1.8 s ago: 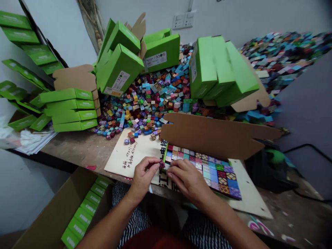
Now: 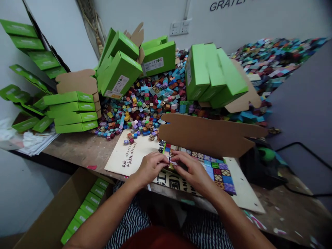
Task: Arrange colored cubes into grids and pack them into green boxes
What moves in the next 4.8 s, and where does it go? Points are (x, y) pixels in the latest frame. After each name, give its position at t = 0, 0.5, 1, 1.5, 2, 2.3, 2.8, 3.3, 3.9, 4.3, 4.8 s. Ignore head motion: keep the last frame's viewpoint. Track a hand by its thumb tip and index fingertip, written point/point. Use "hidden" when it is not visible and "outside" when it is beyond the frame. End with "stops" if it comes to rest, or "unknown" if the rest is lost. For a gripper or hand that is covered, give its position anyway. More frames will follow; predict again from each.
green Module World box: (197, 163) (197, 159) (195, 158) (192, 158) (193, 159) (190, 158) (191, 157) (192, 156) (194, 159) stops
grid of colored cubes: (201, 167) (198, 167) (193, 162) (191, 164) (190, 163) (188, 162) (189, 162) (192, 159) (192, 166) (196, 167) (194, 165)
left hand: (167, 162)/(169, 164) (183, 179)/(189, 171) (215, 193)/(216, 169) (216, 191)/(209, 160) (225, 209)/(228, 170) (223, 199)/(229, 174) (221, 195)/(229, 185) (202, 180)/(207, 173) (161, 154)/(155, 143) (166, 167)/(167, 159) (171, 169)/(169, 163)
right hand: (175, 163)/(171, 162) (231, 179)/(226, 165) (219, 184)/(228, 166) (218, 185)/(222, 167) (230, 196)/(233, 176) (229, 200)/(221, 181) (234, 211)/(225, 186) (223, 185)/(214, 169) (233, 149)/(234, 147) (235, 167)/(237, 158) (214, 180)/(211, 171)

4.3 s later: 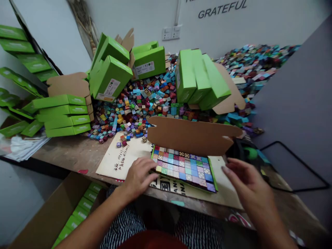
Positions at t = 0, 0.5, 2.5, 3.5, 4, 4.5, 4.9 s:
green Module World box: (185, 160) (184, 159) (184, 164) (182, 165) (182, 172) (183, 166) (184, 150)
left hand: (156, 169)/(157, 161) (161, 171)/(160, 164) (151, 151)/(154, 140) (150, 157)/(153, 143) (150, 175)/(155, 160) (151, 163)/(154, 154) (157, 155)/(155, 144)
right hand: (220, 167)/(223, 158) (202, 180)/(199, 172) (213, 160)/(215, 154) (216, 165)/(216, 159) (214, 190)/(210, 173) (217, 173)/(211, 164) (210, 164)/(208, 150)

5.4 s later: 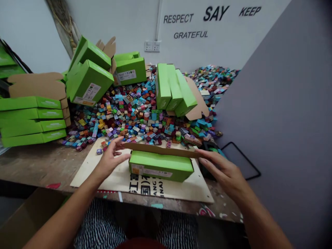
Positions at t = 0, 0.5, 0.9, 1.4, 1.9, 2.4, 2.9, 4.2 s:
green Module World box: (161, 165) (162, 167) (162, 167) (162, 171) (163, 168) (164, 167) (163, 170) (156, 170)
left hand: (129, 154)/(128, 142) (129, 154)/(131, 145) (131, 154)/(132, 149) (128, 171)/(135, 161) (133, 169)/(139, 158) (152, 169)/(158, 161) (146, 169)/(156, 162) (204, 184)/(208, 174)
right hand: (202, 160)/(196, 152) (193, 164)/(192, 155) (196, 164)/(194, 160) (196, 184)/(193, 174) (193, 179)/(188, 167) (182, 173)/(172, 165) (185, 176)/(183, 160) (220, 161)/(216, 168)

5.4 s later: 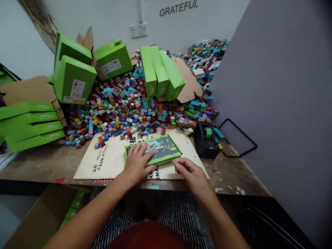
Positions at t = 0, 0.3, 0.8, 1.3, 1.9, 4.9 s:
green Module World box: (154, 151) (155, 152) (152, 152) (157, 143) (155, 141) hidden
piece of clear tape: (174, 163) (191, 150) (181, 151) (192, 138) (151, 142) hidden
left hand: (153, 167)/(155, 149) (151, 168)/(152, 148) (132, 160)/(133, 149) (141, 147)/(143, 138) (141, 148)/(149, 142) (59, 206)/(68, 204)
right hand: (177, 164)/(175, 164) (191, 149)/(190, 149) (186, 148)/(188, 148) (193, 135)/(194, 134) (151, 143)/(152, 136) (144, 160)/(144, 155)

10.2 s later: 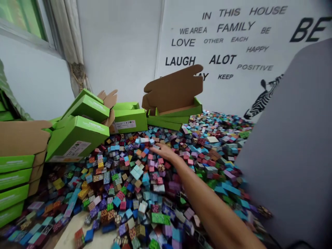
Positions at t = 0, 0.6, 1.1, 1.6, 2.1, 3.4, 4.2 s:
bunch of loose colored cubes: hidden (195, 182) (166, 217) (153, 226) outside outside outside

